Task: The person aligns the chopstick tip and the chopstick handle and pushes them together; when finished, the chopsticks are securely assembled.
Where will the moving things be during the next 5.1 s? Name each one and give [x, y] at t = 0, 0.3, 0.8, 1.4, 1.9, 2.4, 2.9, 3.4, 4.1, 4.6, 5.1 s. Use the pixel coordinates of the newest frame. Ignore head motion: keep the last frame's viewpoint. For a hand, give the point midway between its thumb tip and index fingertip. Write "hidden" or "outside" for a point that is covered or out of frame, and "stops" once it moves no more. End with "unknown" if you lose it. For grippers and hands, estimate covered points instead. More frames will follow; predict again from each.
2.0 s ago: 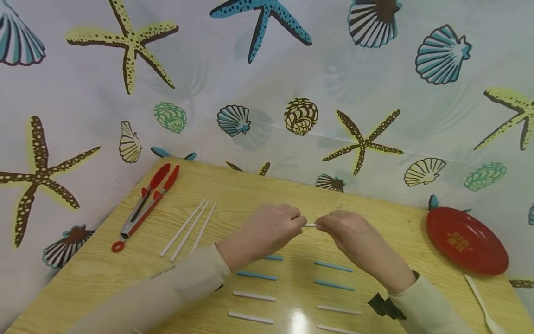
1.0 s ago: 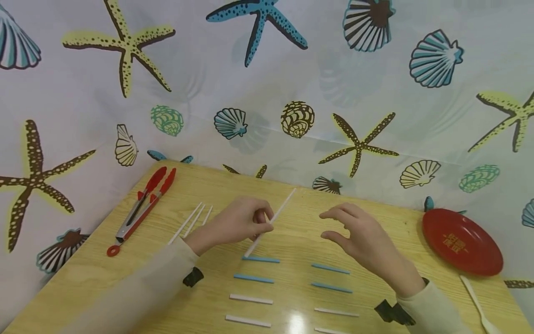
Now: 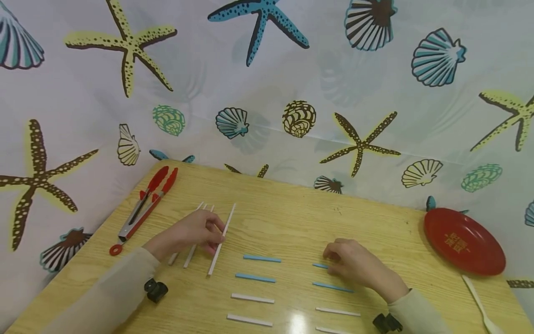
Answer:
white chopstick: [222, 239] [216, 241] [209, 239] stops
blue chopstick handle: [262, 258] [262, 258] [262, 258] [262, 258] [271, 261] [271, 259] [276, 250] [281, 232] [294, 230] [296, 233] [299, 234]
blue chopstick tip: [321, 266] [321, 266] [320, 265] [320, 265] [321, 264] [319, 263] [322, 253] [326, 242] [322, 235] [316, 236] [316, 236]
left hand: [216, 228] [212, 228] [206, 226] [235, 230] [253, 250] [252, 248] [257, 241] [265, 227] [276, 226] stops
right hand: [306, 254] [306, 255] [307, 255] [307, 256] [307, 254] [306, 254] [307, 247] [310, 236] [306, 232] stops

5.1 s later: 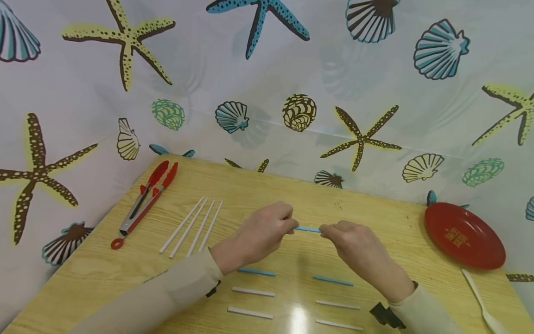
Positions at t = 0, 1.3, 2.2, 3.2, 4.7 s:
blue chopstick handle: [299, 228] [301, 231] [291, 252] [236, 242] [216, 243]
blue chopstick tip: [315, 230] [317, 230] [307, 214] [245, 209] [226, 216]
left hand: [277, 223] [274, 226] [280, 234] [229, 223] [247, 254]
right hand: [304, 228] [305, 226] [304, 211] [308, 270] [310, 267]

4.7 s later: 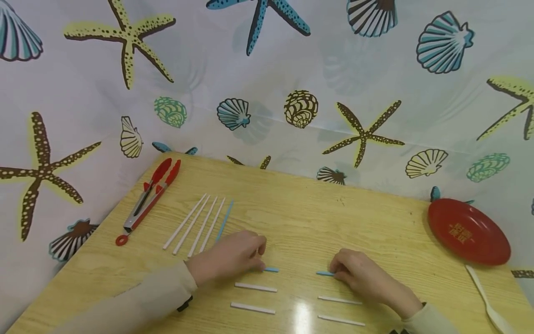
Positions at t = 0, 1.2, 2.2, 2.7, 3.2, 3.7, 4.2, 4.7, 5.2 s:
blue chopstick handle: [269, 269] [288, 240] [297, 241] [300, 243] [302, 245] [304, 247] [293, 261] [268, 245] [249, 241]
blue chopstick tip: [326, 274] [327, 243] [318, 243] [316, 244] [316, 247] [319, 245] [325, 227] [278, 206] [258, 204]
left hand: [249, 250] [269, 235] [278, 237] [275, 235] [277, 235] [280, 244] [285, 249] [259, 227] [241, 226]
right hand: [312, 263] [310, 239] [305, 237] [306, 239] [305, 239] [306, 236] [303, 218] [305, 248] [308, 276]

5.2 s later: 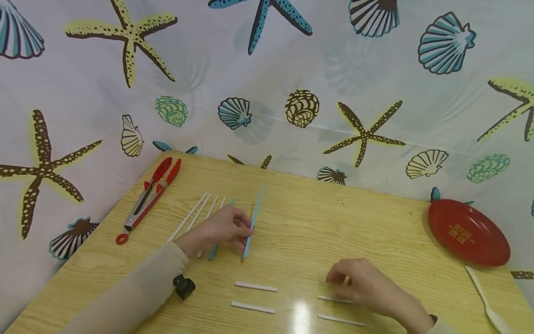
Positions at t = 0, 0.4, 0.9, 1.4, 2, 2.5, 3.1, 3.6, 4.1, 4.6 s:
blue chopstick handle: [249, 240] [240, 242] [234, 241] [225, 238] stops
blue chopstick tip: [258, 204] [250, 209] [245, 210] [237, 201] stops
white chopstick handle: [256, 286] [256, 286] [256, 286] [256, 286] [267, 278] [265, 273] [277, 253] [290, 243] [291, 239] [297, 242]
white chopstick tip: [334, 300] [334, 300] [330, 297] [329, 285] [324, 284] [320, 284] [319, 262] [314, 244] [311, 240] [306, 241]
left hand: [241, 225] [232, 228] [225, 225] [226, 223] [252, 270] [249, 262] [264, 247] [276, 240] stops
right hand: [308, 276] [309, 280] [312, 282] [313, 279] [312, 282] [312, 278] [310, 256] [304, 242] stops

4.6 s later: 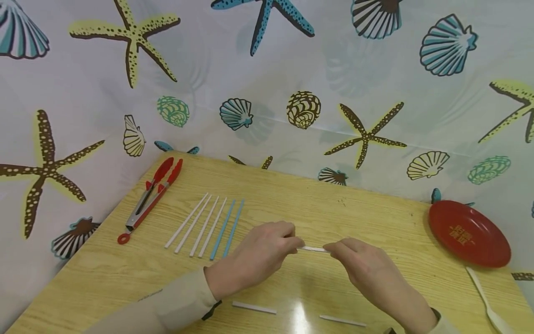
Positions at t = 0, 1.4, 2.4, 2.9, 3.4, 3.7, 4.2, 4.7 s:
white chopstick handle: [306, 248] [314, 257] [275, 254] [253, 249] [243, 250] [242, 249] [242, 247] [242, 244]
white chopstick tip: [320, 250] [321, 257] [285, 208] [258, 211] [252, 217] stops
white chopstick handle: [255, 307] [255, 307] [255, 307] [255, 307] [255, 307] [255, 307] [255, 307] [266, 309]
left hand: [282, 241] [288, 250] [268, 224] [246, 223] [238, 220] [235, 221] [255, 247] [247, 293]
right hand: [308, 244] [309, 247] [311, 293] [319, 303] stops

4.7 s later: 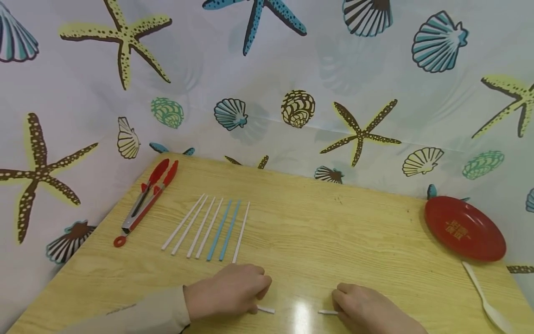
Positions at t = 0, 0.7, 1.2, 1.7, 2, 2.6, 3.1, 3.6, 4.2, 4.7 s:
white chopstick handle: [264, 309] [275, 280] [281, 273] [286, 274] [288, 271] [292, 270] [296, 268] [298, 267] [288, 253] [270, 244]
white chopstick tip: [329, 312] [322, 291] [315, 280] [310, 277] [309, 274] [307, 270] [310, 270] [316, 257] [298, 207] [278, 206]
left hand: [244, 293] [256, 269] [264, 265] [269, 267] [269, 263] [272, 260] [274, 258] [282, 263] [277, 241] [260, 230]
right hand: [317, 298] [303, 293] [302, 269] [299, 269] [298, 268] [299, 267] [300, 263] [303, 243] [284, 200] [263, 204]

